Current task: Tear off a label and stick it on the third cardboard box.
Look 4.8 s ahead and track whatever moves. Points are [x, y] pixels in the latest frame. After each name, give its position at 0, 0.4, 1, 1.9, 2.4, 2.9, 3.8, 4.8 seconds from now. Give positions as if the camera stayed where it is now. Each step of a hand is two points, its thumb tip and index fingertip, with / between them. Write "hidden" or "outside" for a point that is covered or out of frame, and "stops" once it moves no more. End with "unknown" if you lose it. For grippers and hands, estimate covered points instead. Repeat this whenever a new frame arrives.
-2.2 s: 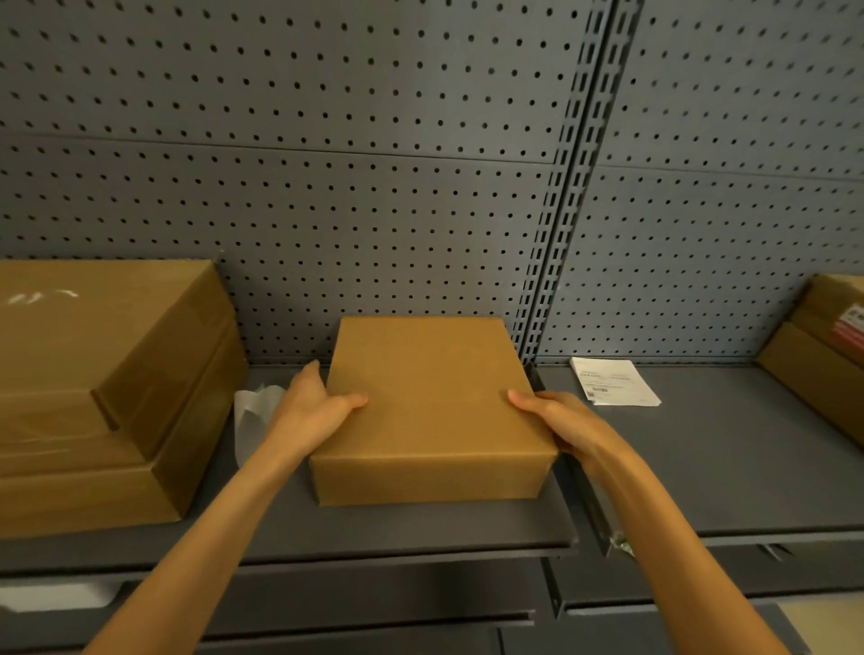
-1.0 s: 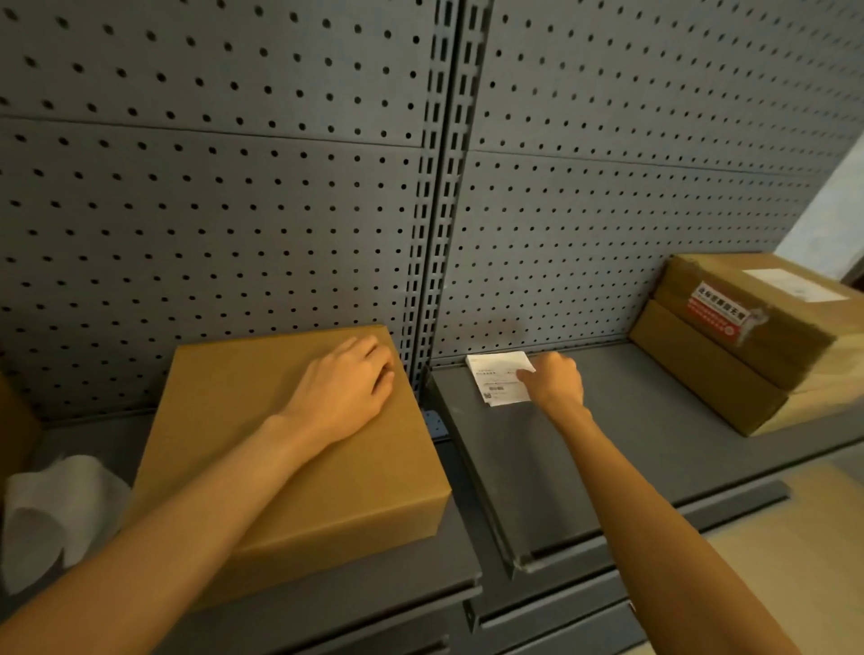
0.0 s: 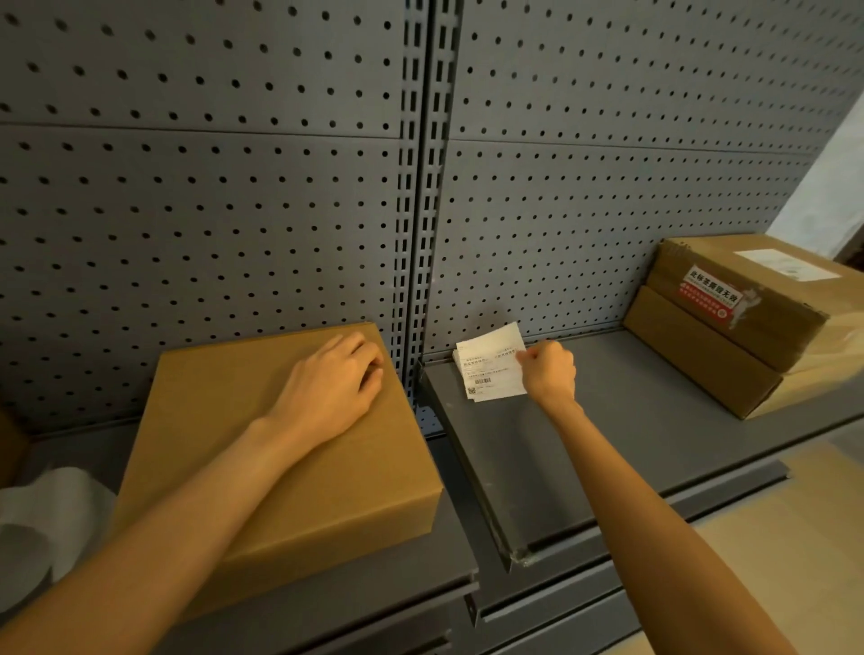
white printed shipping label: [493, 359] [458, 311] [431, 301] [414, 326] [387, 356] [395, 354] [401, 326] [293, 339]
white label backing sheet: hidden hidden hidden hidden hidden [364, 330] [253, 355] outside
left hand: [383, 362]/[381, 356] [385, 355]/[395, 352] [383, 348]/[391, 350] [382, 348]/[390, 346] [388, 350]/[393, 350] [384, 356]/[391, 354] [193, 368]/[203, 369] [115, 392]/[107, 418]
right hand: [526, 353]/[531, 372] [494, 303]/[487, 322] [471, 303]/[461, 311] [449, 324]/[456, 324] [382, 341]/[380, 340] [407, 334]/[399, 341] [458, 302]/[451, 310] [333, 310]/[325, 320]

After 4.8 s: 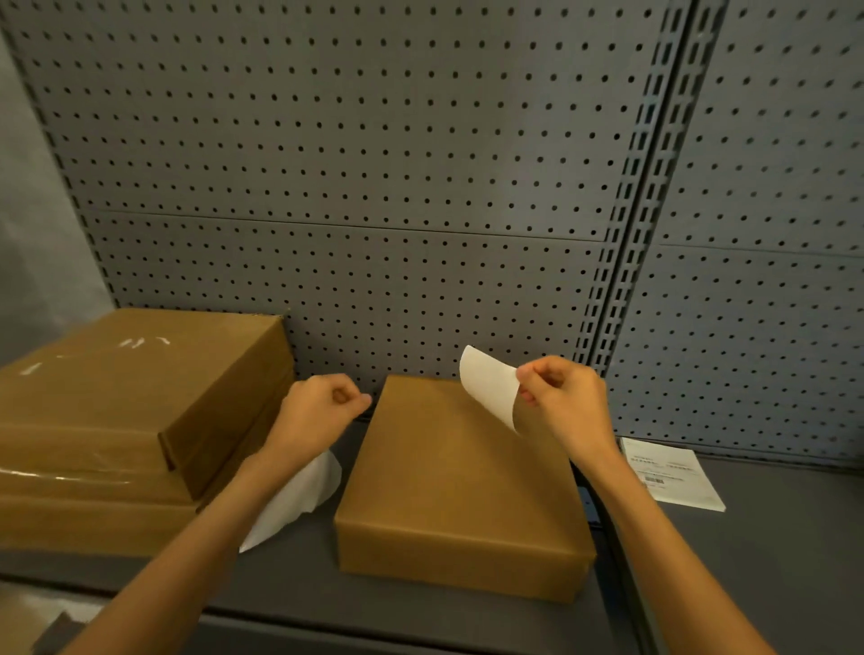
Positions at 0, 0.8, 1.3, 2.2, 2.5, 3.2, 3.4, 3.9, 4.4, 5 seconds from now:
white printed shipping label: [490, 385] [461, 405] [465, 380] [465, 420] [462, 423] [460, 424] [460, 418] [460, 429] stops
left hand: [370, 393]/[362, 409] [445, 391]/[453, 397] [426, 364]/[437, 374] [428, 410]/[428, 417] [424, 416]/[425, 424] [429, 412]/[416, 395] [447, 432]/[456, 396] [446, 438]/[454, 405] stops
right hand: [522, 370]/[515, 376] [459, 416]/[448, 413] [502, 390]/[498, 391] [501, 417]/[501, 431] [500, 424]/[502, 437] [496, 418]/[497, 404] [459, 449]/[454, 412] [491, 457]/[484, 421] [481, 471]/[477, 430] [468, 431]/[473, 400]

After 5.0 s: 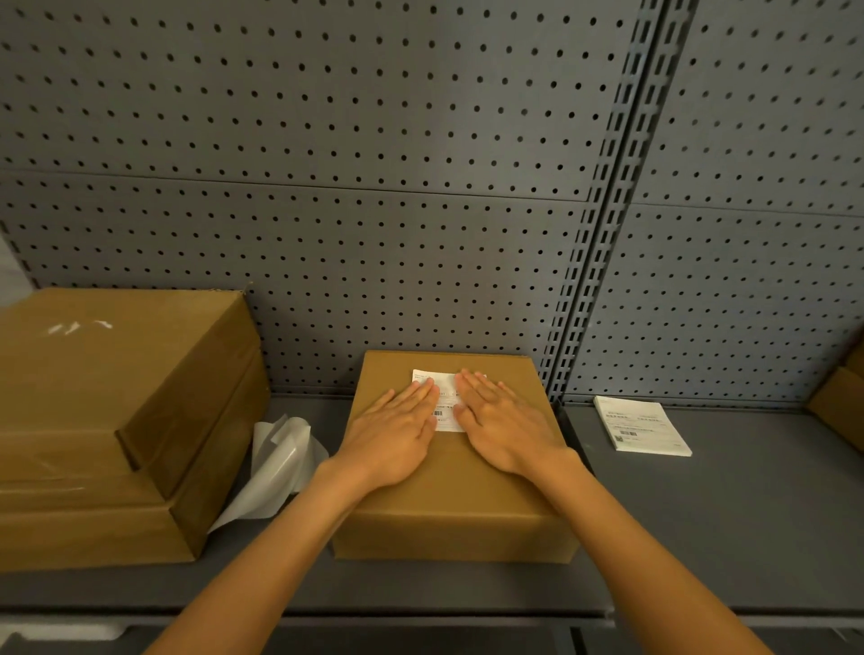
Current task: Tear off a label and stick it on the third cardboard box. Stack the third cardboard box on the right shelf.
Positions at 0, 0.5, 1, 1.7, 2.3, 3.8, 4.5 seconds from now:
left hand: [436, 410]/[439, 374] [443, 398]/[448, 371] [444, 395]/[423, 358] [426, 391]/[422, 357] [448, 402]/[453, 367] [419, 392]/[394, 356] [389, 429]/[385, 433]
right hand: [457, 401]/[457, 369] [473, 395]/[483, 365] [473, 395]/[484, 364] [480, 391]/[474, 362] [485, 392]/[483, 362] [492, 408]/[498, 376] [535, 439]/[526, 441]

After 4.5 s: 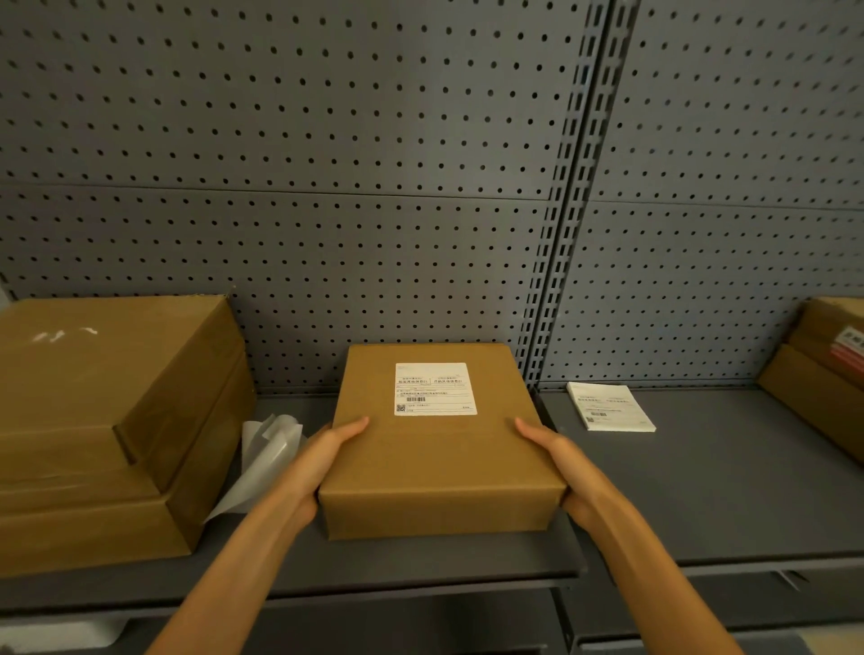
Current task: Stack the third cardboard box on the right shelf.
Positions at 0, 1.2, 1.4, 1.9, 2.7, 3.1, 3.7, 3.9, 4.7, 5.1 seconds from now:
plain cardboard box: [439, 440] outside outside hidden outside outside outside outside [831, 313] [793, 317]
white printed shipping label: [435, 389] outside hidden hidden hidden outside outside outside outside outside
left hand: [374, 418]/[370, 424] outside unknown
right hand: [510, 420]/[502, 424] outside unknown

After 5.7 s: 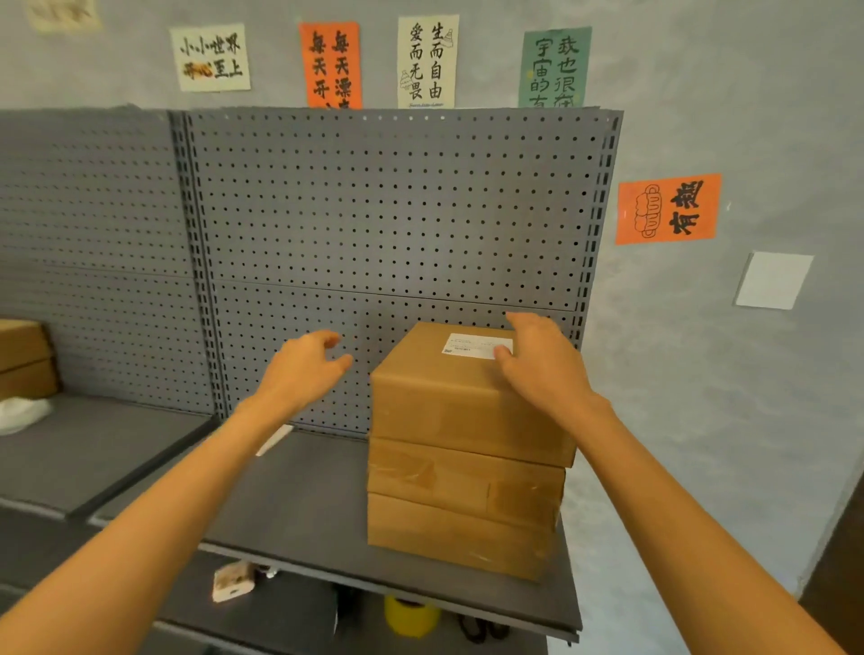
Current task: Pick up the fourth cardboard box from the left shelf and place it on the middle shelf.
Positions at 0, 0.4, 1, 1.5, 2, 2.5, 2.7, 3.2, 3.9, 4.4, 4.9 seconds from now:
cardboard box with white scuffs: [20, 343] [20, 343] [20, 343] [20, 343] [20, 343] [20, 343] [20, 343] [20, 343] [20, 343] outside outside
left hand: [352, 352]/[338, 330] [88, 414]/[85, 387] outside outside outside outside outside outside outside outside outside
right hand: [498, 341]/[509, 310] [332, 372]/[326, 344] outside outside outside outside outside outside outside outside outside

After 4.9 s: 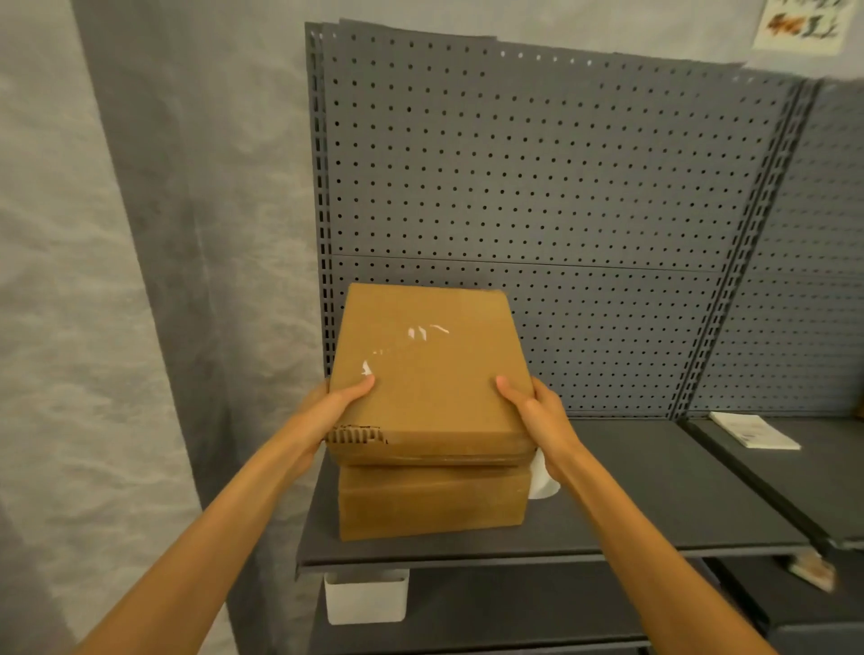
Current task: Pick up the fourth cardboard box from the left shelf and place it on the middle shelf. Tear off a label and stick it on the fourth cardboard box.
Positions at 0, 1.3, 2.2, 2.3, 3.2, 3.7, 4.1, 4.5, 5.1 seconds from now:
cardboard box with white scuffs: [429, 374] [806, 422] [703, 442] [688, 449] [656, 445] stops
left hand: [378, 374]/[365, 375] [733, 432]/[673, 403] [663, 440]/[618, 441] [648, 441]/[609, 446] [618, 426]/[576, 440] [626, 426]/[585, 406] [682, 420]/[672, 407] [692, 404]/[683, 399] [692, 394]/[679, 392]
right hand: [496, 376]/[500, 374] outside [797, 455]/[785, 452] [774, 454]/[764, 455] [713, 428]/[712, 446] [711, 429]/[707, 445] [721, 428]/[713, 443] [736, 430]/[729, 440] [780, 432]/[788, 445]

